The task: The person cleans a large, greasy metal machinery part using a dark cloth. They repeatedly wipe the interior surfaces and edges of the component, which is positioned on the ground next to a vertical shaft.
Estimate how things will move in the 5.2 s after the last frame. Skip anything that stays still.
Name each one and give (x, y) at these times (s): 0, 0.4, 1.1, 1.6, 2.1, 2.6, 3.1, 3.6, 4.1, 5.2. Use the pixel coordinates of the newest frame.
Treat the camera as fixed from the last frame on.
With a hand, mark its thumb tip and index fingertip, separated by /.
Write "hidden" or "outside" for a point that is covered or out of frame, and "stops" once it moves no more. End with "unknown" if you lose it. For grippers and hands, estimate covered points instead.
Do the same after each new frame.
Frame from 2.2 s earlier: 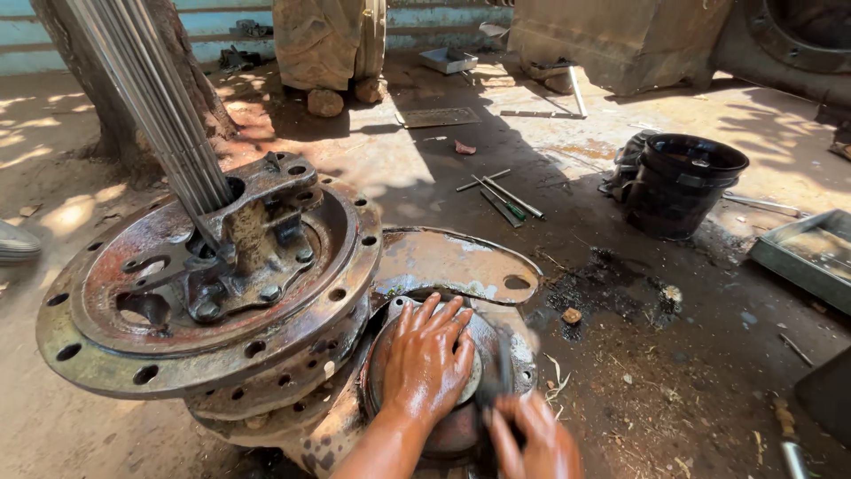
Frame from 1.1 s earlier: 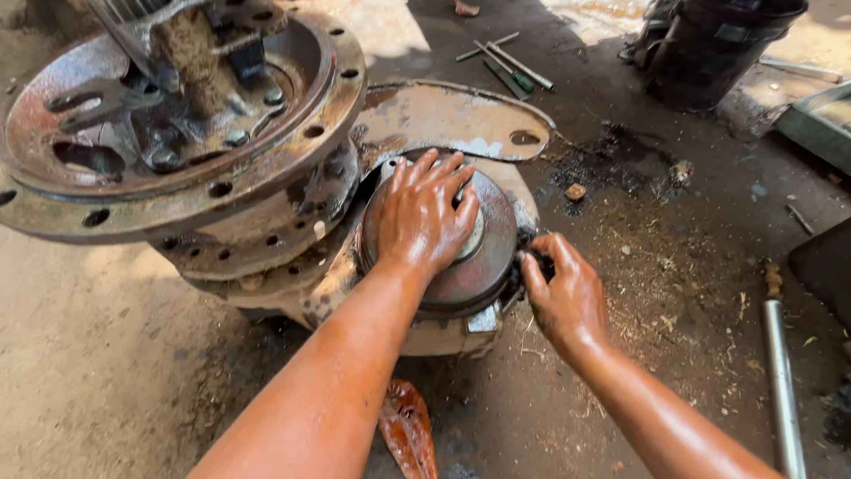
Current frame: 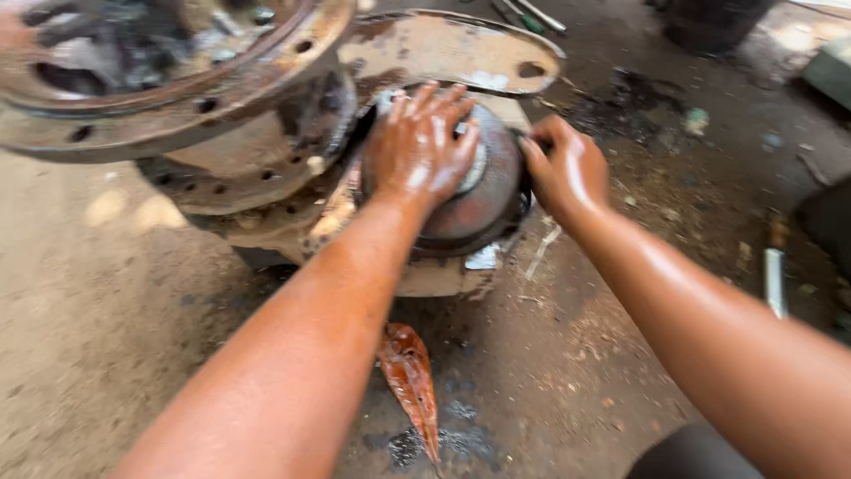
dark greasy cloth: (535, 146) (533, 181) (531, 157) (535, 174) (523, 187) (495, 192) (512, 167) (473, 218) (444, 113) (459, 80)
left hand: (473, 124)/(468, 104) (475, 130)/(470, 107) (478, 128)/(472, 103) (476, 125)/(471, 103) (468, 123)/(465, 101) (454, 102)/(446, 98) (453, 118)/(452, 101) (444, 113)/(440, 95) (441, 195)/(389, 119) (448, 205)/(382, 119)
right hand: (521, 147)/(529, 142) (524, 173)/(531, 166) (522, 150)/(527, 143) (526, 159)/(533, 159) (517, 195)/(522, 177) (503, 204)/(504, 186) (502, 163)/(508, 150) (476, 211)/(475, 193) (440, 93)/(449, 82) (454, 69)/(459, 50)

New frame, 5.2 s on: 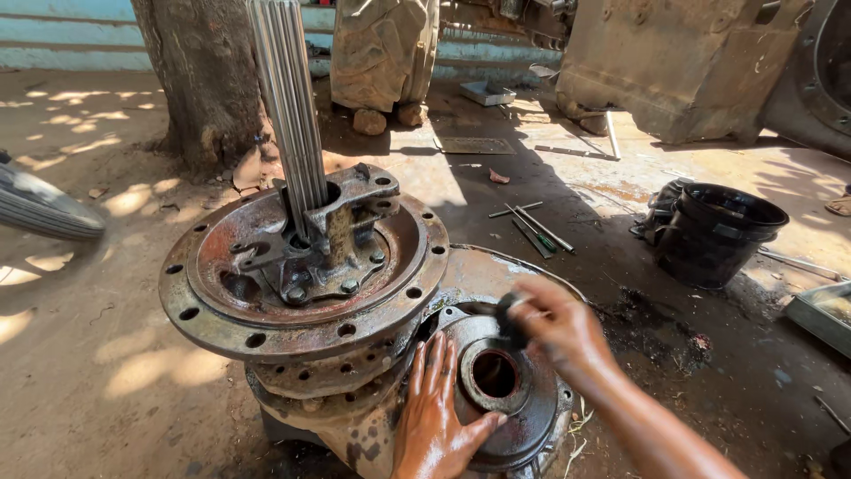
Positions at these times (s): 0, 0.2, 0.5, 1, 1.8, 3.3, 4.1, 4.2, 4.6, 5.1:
dark greasy cloth: (512, 317) (468, 381) (495, 358) (509, 329) (478, 315) hidden (575, 386) (549, 426) (522, 429) (503, 474)
left hand: (499, 419)/(446, 336) (489, 422)/(435, 329) (502, 426)/(436, 335) (519, 414)/(447, 330) (516, 411)/(433, 328) (519, 416)/(443, 328) (513, 417)/(442, 328) (508, 411)/(440, 327) (458, 362)/(448, 335) (490, 391)/(446, 334)
right hand: (510, 311)/(512, 294) (468, 393)/(467, 371) (503, 361)/(502, 346) (505, 312)/(512, 307) (493, 333)/(504, 317) (484, 341)/(463, 332) (574, 389)/(560, 364) (560, 427)/(550, 400) outside/(508, 454) outside/(497, 474)

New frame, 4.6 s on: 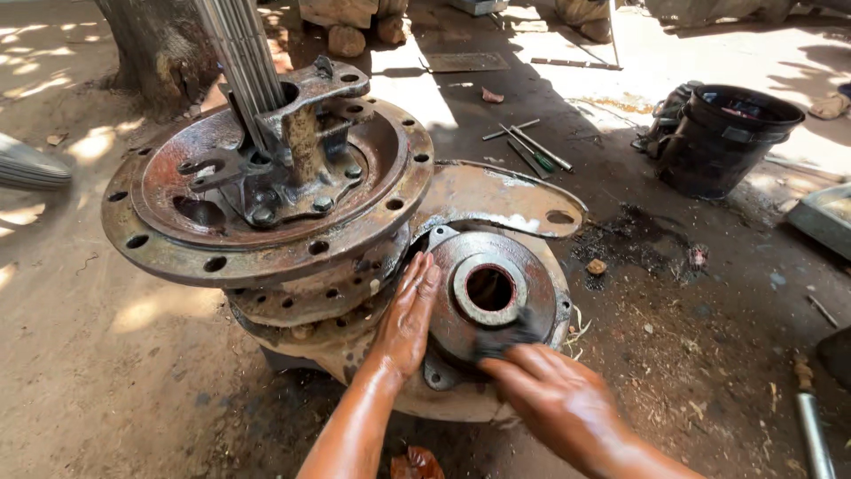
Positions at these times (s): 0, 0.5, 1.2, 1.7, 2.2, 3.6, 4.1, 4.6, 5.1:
dark greasy cloth: (505, 339) (489, 381) (554, 356) (528, 275) (530, 255) (475, 243) stops
left hand: (440, 280)/(433, 257) (474, 306)/(429, 255) (472, 301)/(426, 254) (409, 292)/(408, 299) (402, 309)/(405, 311) (404, 308)/(400, 328) (402, 291)/(410, 298) (400, 290)/(405, 297) (401, 295)/(412, 293)
right hand: (508, 391)/(492, 362) (488, 401)/(483, 382) (556, 343)/(554, 334) (514, 304)/(532, 276) (531, 253)/(537, 249) (452, 243)/(471, 228) stops

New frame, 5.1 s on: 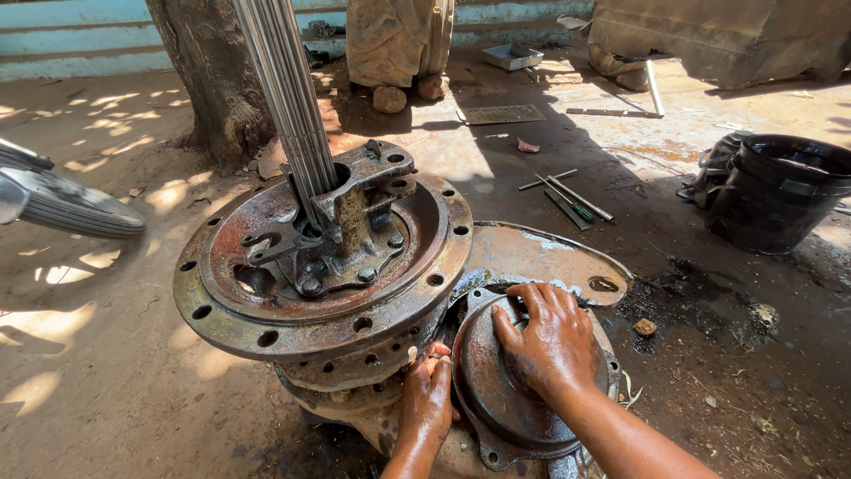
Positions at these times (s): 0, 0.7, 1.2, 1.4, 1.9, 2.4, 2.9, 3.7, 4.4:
dark greasy cloth: (519, 309) (519, 309) (515, 308) (517, 311) (517, 311) (515, 309) (515, 310) (528, 304) (560, 305)
left hand: (442, 359)/(452, 356) (450, 365)/(450, 371) (447, 370)/(441, 383) (454, 390)/(445, 378) (469, 440)/(472, 443) (469, 450)/(467, 457) (446, 414)/(436, 430) (448, 364)/(444, 355) (514, 363)/(496, 320)
right hand: (496, 310)/(515, 295) (497, 310)/(515, 296) (494, 309)/(512, 294) (495, 308)/(513, 293) (495, 310)/(512, 294) (494, 310)/(511, 295) (495, 309)/(512, 294) (518, 308)/(530, 279) (586, 313)/(569, 304)

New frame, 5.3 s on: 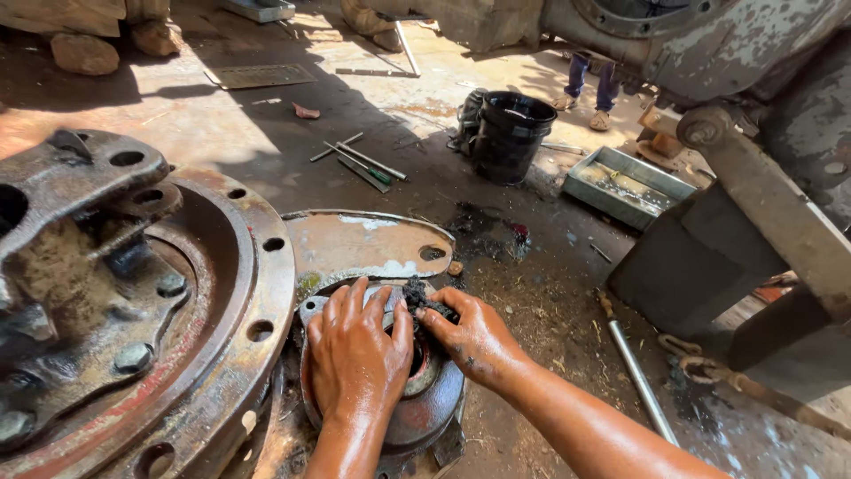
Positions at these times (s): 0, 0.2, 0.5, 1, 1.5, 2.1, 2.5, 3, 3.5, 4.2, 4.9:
dark greasy cloth: (420, 297) (422, 300) (412, 250) (398, 283) (405, 310) (425, 290) (438, 316) (444, 312) (463, 345) (466, 391) (404, 463)
round metal cover with center hole: (388, 366) (387, 365) (380, 370) (391, 356) (390, 376) (392, 347) (389, 349) (394, 360) (397, 372) (394, 369) (404, 367)
left hand: (402, 306)/(383, 289) (406, 308)/(385, 290) (391, 313)/(372, 296) (380, 311)/(370, 294) (379, 298)/(370, 299) (357, 282)/(352, 283) (359, 287)/(355, 289) (364, 291)/(357, 293) (371, 297)/(363, 298) (372, 297)/(363, 297) (373, 289)/(366, 292)
right hand: (425, 314)/(430, 311) (423, 311)/(429, 308) (421, 257)/(420, 246) (405, 306)/(408, 296) (424, 321)/(423, 304) (426, 280)/(425, 274) (438, 310)/(432, 303) (451, 336)/(452, 318) (462, 374)/(463, 369) (474, 369)/(471, 362) outside/(387, 457)

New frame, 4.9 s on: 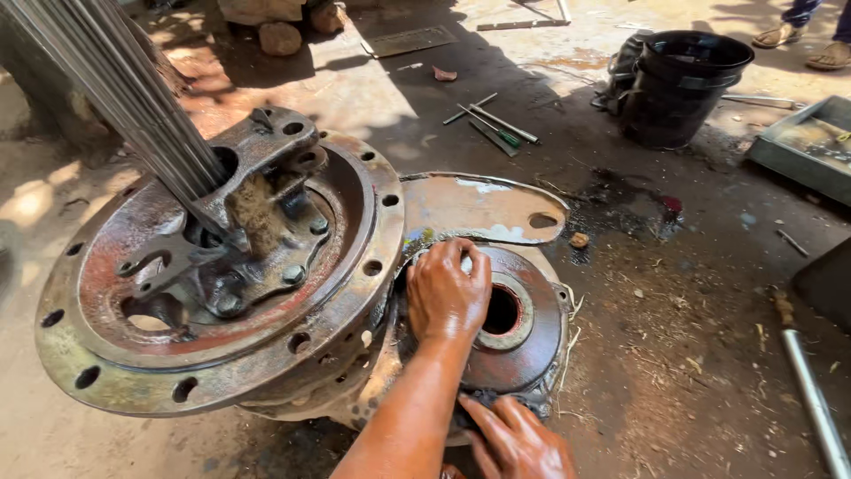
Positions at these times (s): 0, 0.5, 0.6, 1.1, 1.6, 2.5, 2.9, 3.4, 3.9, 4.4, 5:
dark greasy cloth: (481, 406) (570, 336) (557, 339) (511, 344) (555, 283) (520, 338) (543, 257) (517, 256) stops
left hand: (469, 244)/(464, 248) (470, 249)/(463, 250) (469, 249)/(462, 252) (477, 254)/(468, 242) (484, 255)/(470, 244) (477, 240)/(467, 240) (466, 235)/(459, 239) (484, 288)/(461, 267) (496, 293)/(473, 268) (483, 285)/(474, 267) (481, 288)/(470, 271)
right hand: (472, 439)/(467, 396) (579, 329)/(575, 323) (562, 333)/(556, 327) (498, 388)/(498, 358) (536, 308)/(542, 287) (515, 353)/(509, 339) (533, 259)/(543, 254) (514, 254)/(525, 250) stops

